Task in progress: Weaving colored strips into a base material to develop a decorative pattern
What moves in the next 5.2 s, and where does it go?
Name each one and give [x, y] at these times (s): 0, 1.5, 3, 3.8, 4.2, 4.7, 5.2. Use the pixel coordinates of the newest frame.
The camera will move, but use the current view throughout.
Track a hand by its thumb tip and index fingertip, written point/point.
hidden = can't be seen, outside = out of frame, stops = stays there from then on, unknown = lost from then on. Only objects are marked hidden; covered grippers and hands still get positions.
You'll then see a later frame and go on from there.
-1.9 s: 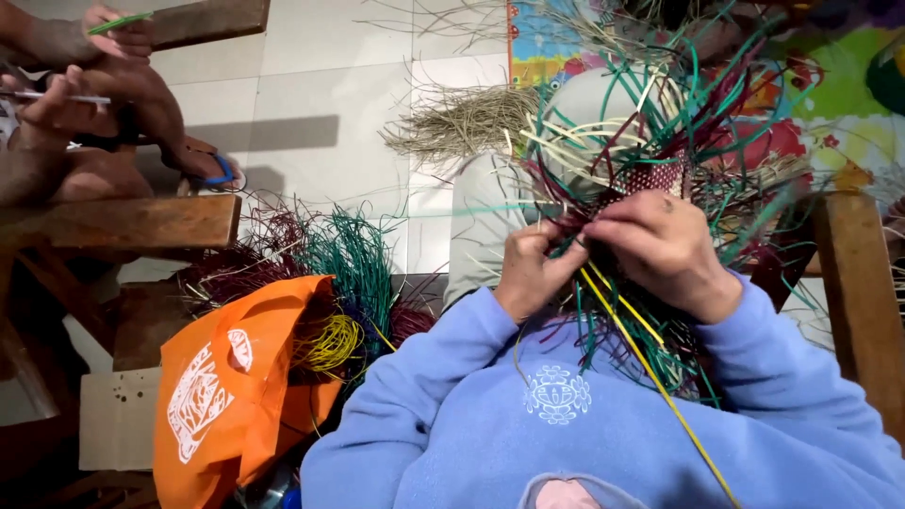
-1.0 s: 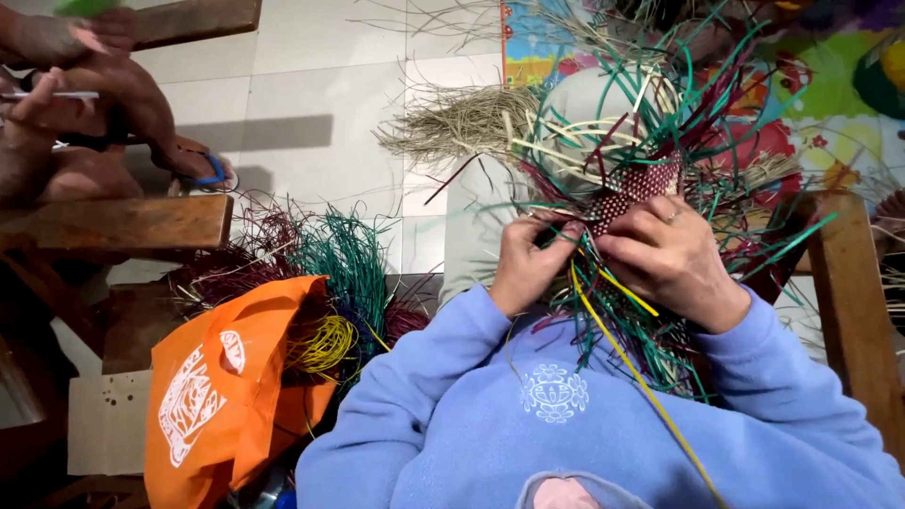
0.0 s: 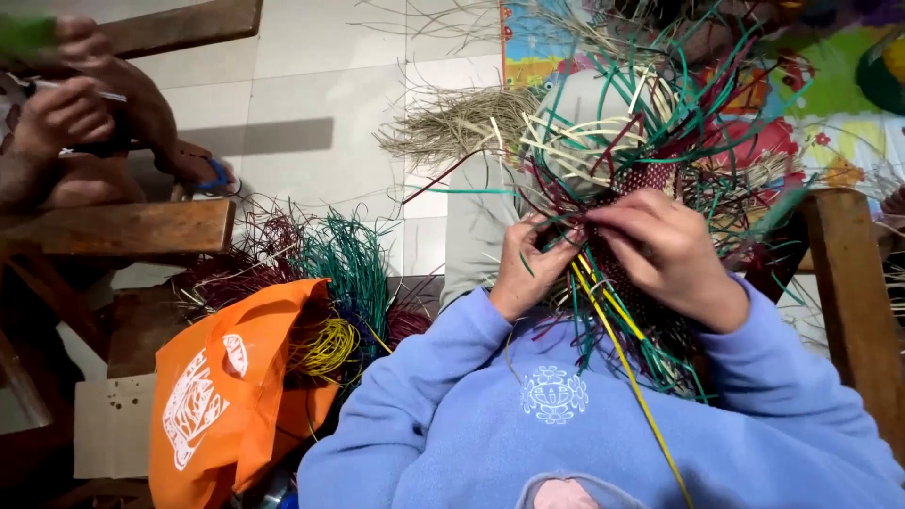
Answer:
left hand: [587, 232]/[580, 227] [598, 227]/[586, 224] [583, 215]/[580, 218] [576, 207]/[568, 219] [566, 201]/[567, 213] [577, 219]/[553, 210] [580, 226]/[560, 210]
right hand: [603, 232]/[593, 218] [618, 207]/[619, 201] [592, 210]/[593, 203] [588, 237]/[591, 231] [593, 225]/[578, 217] stops

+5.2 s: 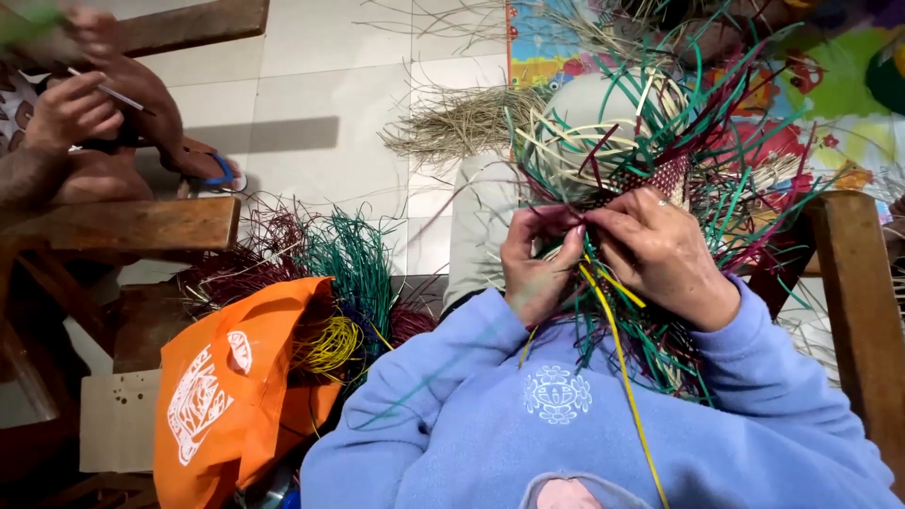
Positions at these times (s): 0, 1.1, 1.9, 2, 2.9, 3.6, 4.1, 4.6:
maroon star-patterned woven piece with loose colored strips: [645, 212] [635, 198] [620, 197] [623, 197] [708, 186] [688, 190] [694, 195] [710, 195]
left hand: [586, 227]/[566, 211] [535, 257]/[518, 226] [499, 260]/[501, 247] [481, 265]/[482, 253] [613, 342]/[672, 304] [549, 245]/[586, 264] [548, 246]/[582, 266] [547, 247]/[579, 269]
right hand: [599, 228]/[588, 216] [615, 245]/[629, 229] [583, 273]/[583, 268] [585, 274]/[585, 270] [677, 264]/[718, 198] [771, 229]/[752, 214] [737, 224]/[714, 221] [695, 232]/[696, 198]

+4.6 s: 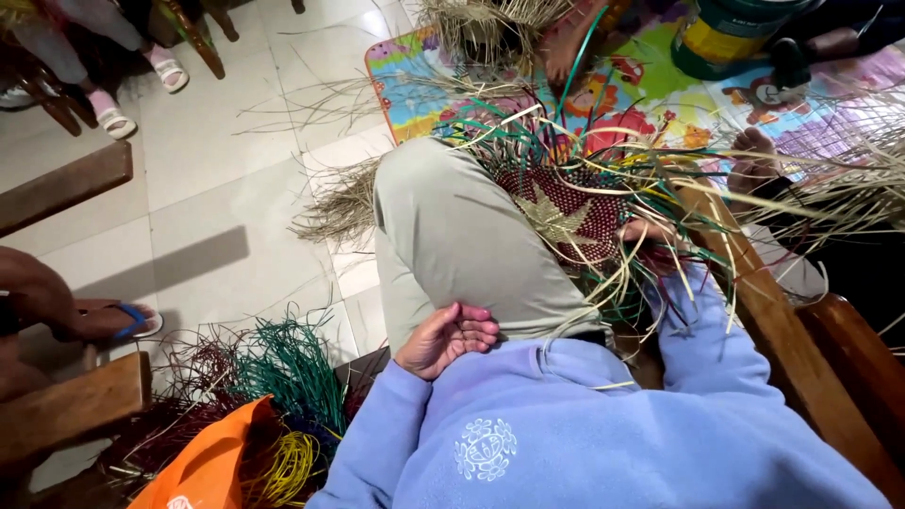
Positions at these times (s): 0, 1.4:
maroon star-patterned woven piece with loose colored strips: [563, 218] [505, 237]
left hand: [453, 304]/[488, 313] [319, 379]/[332, 361]
right hand: [562, 253]/[556, 222] [525, 341]/[499, 329]

